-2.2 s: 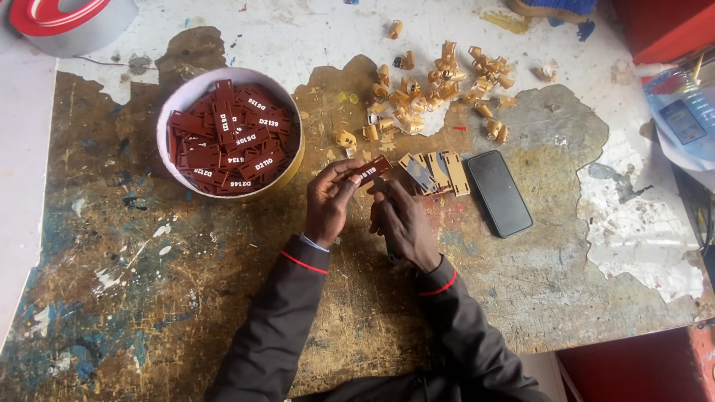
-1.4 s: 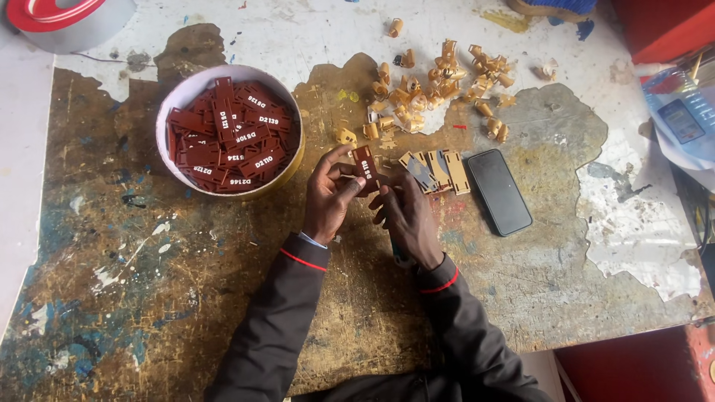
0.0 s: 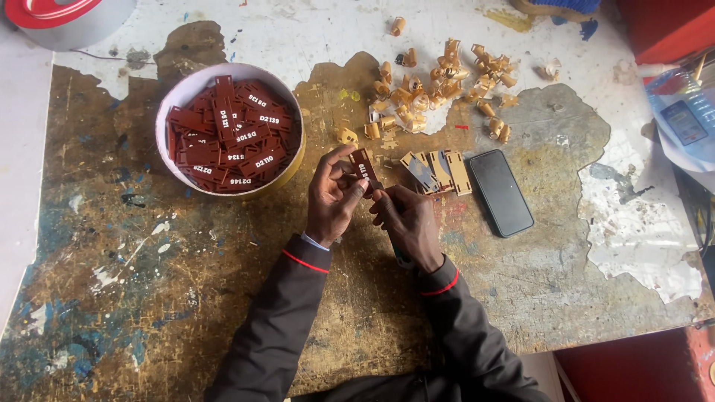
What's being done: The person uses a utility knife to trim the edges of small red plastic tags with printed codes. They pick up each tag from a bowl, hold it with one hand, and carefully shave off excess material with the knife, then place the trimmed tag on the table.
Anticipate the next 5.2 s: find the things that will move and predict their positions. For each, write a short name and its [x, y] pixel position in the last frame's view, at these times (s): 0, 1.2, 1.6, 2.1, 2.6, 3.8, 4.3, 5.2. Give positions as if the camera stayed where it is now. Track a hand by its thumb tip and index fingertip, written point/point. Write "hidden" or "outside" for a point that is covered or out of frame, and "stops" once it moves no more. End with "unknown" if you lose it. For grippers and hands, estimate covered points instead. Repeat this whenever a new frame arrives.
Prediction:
red plastic tag printed D5 119: [364, 172] [361, 177] [363, 178] [363, 174] [362, 176] [361, 168] [353, 161] [349, 162]
left hand: [362, 181]/[350, 148] [362, 183]/[350, 152] [362, 185]/[353, 155] [363, 183]/[353, 151] [363, 182]/[352, 153] [362, 184]/[349, 144] [367, 188]/[339, 136] [359, 181]/[334, 135]
right hand: [375, 192]/[372, 205] [369, 196]/[371, 210] [370, 199]/[369, 214] [372, 195]/[372, 211] [372, 194]/[377, 206] [372, 197]/[379, 203] [386, 187]/[374, 192] [394, 183]/[377, 193]

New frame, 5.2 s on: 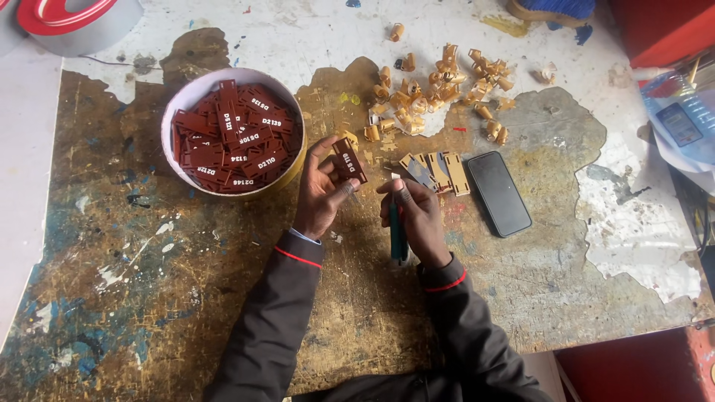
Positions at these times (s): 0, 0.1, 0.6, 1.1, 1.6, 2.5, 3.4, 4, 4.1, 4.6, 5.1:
red plastic tag printed D5 119: [350, 162] [347, 162] [344, 162] [346, 164] [350, 163] [347, 165] [365, 165] stops
teal utility knife: [398, 221] [399, 222] [405, 225] [411, 222] [403, 207] [396, 206] [383, 207] stops
left hand: [360, 181]/[335, 136] [358, 180]/[334, 137] [353, 177]/[330, 138] [352, 178]/[333, 136] [350, 178]/[346, 144] [347, 175]/[347, 157] [355, 173]/[363, 153] stops
right hand: [394, 182]/[377, 192] [397, 179]/[377, 189] [385, 191]/[393, 203] [398, 191]/[431, 154] [378, 198]/[411, 158] [369, 201]/[381, 158] [357, 203]/[364, 176] [361, 199]/[365, 176] stops

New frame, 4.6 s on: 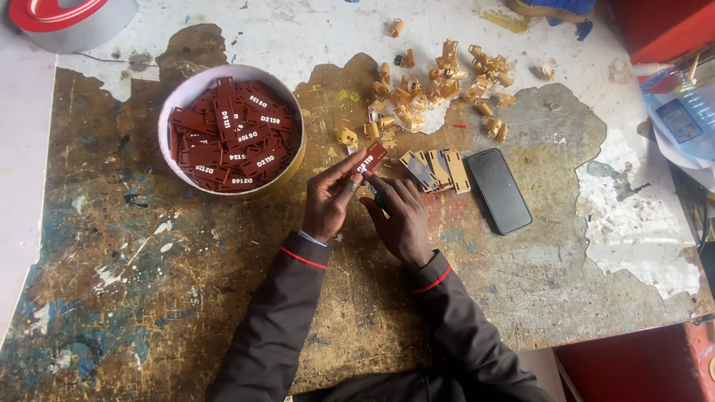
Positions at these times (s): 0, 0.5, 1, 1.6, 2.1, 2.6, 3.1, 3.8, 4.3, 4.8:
red plastic tag printed D5 119: [365, 163] [365, 164] [365, 164] [354, 157] [348, 155] [353, 168] [365, 191] [379, 184] [377, 184] [365, 190]
teal utility knife: [384, 205] [384, 205] [384, 205] [387, 202] [386, 203] [404, 215] [406, 213] [413, 209] [413, 210] [402, 214]
left hand: [360, 175]/[363, 151] [361, 173]/[363, 150] [361, 173]/[362, 150] [353, 171]/[350, 144] [348, 170]/[343, 141] [356, 176]/[354, 152] [351, 163]/[361, 157] [351, 174]/[368, 157] [331, 159]/[350, 177] [362, 172]/[366, 188]
right hand: [361, 197]/[366, 174] [362, 197]/[367, 173] [362, 197]/[367, 173] [364, 197]/[373, 171] [362, 199]/[367, 170] [391, 184]/[397, 155] [379, 191]/[394, 162] [395, 182]/[408, 161] [393, 181]/[407, 163] [380, 188]/[397, 170]

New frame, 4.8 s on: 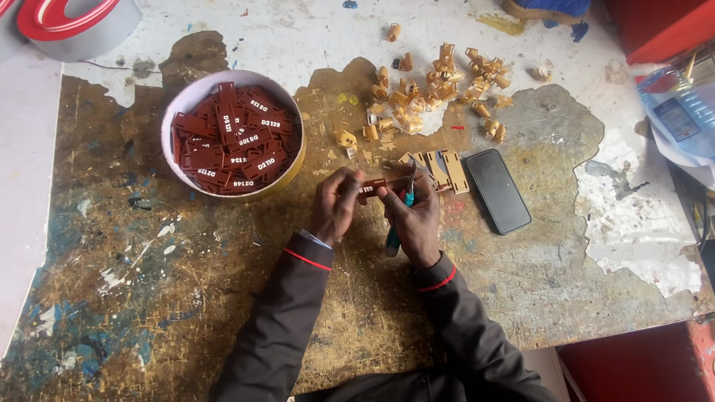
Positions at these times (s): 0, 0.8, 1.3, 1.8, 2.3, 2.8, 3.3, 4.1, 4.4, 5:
red plastic tag printed D5 119: [364, 190] [372, 183] [347, 168] [357, 170] stops
teal utility knife: [401, 213] [403, 214] [386, 203] stops
left hand: [361, 172]/[366, 188] [378, 191]/[379, 171] [353, 173]/[352, 154] [355, 176]/[361, 156] stops
right hand: [380, 188]/[396, 170] [388, 187]/[411, 163] [374, 197]/[382, 160] [360, 200]/[372, 196] [363, 197]/[375, 189] [361, 197]/[374, 184] stops

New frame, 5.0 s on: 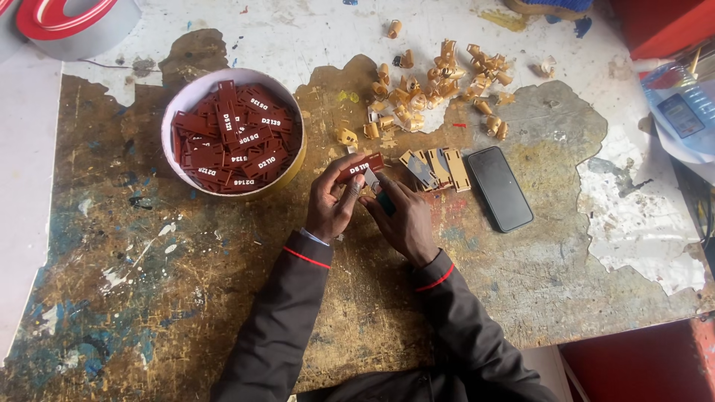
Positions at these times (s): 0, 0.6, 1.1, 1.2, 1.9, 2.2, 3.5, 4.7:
red plastic tag printed D5 119: [360, 169] [361, 170] [358, 167] [359, 168] [375, 191] [365, 183] [357, 181] [357, 187]
teal utility knife: [387, 203] [387, 204] [386, 204] [386, 204] [419, 192] [414, 199] [387, 236] [387, 245]
left hand: [361, 175]/[363, 156] [362, 175]/[364, 159] [361, 176]/[360, 155] [362, 175]/[361, 155] [375, 197]/[383, 180] [367, 191]/[375, 174] [364, 182]/[365, 173] [364, 186]/[363, 178]
right hand: [360, 199]/[376, 179] [361, 198]/[375, 179] [360, 199]/[375, 178] [360, 198]/[375, 178] [398, 179]/[408, 175] [397, 178]/[391, 157] [367, 196]/[376, 230] [366, 202]/[367, 233]

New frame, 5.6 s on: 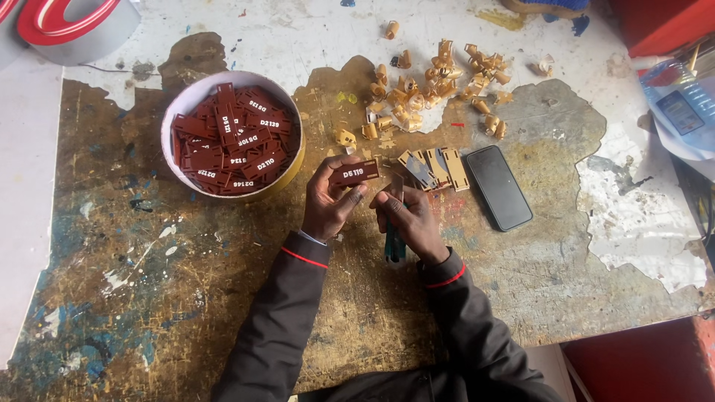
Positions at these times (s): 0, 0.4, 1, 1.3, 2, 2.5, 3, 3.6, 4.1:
red plastic tag printed D5 119: [354, 173] [356, 176] [362, 180] [358, 175] [356, 172] [353, 171] [361, 177] [385, 166] [392, 164]
teal utility knife: [395, 223] [399, 222] [398, 224] [397, 222] [402, 215] [402, 217] [402, 216] [411, 213] [413, 210]
left hand: [366, 186]/[357, 160] [365, 187]/[360, 164] [376, 192]/[371, 170] [365, 189]/[361, 163] [363, 188]/[359, 159] [362, 183]/[356, 159] [356, 199]/[364, 166] [368, 197]/[362, 156] [359, 199]/[348, 144]
right hand: [376, 195]/[377, 221] [378, 203]/[379, 177] [373, 204]/[367, 191] [372, 201]/[371, 200] [382, 187]/[384, 186] [387, 181]/[387, 197] [387, 178]/[381, 182] [404, 172]/[397, 180] [410, 170]/[406, 180]

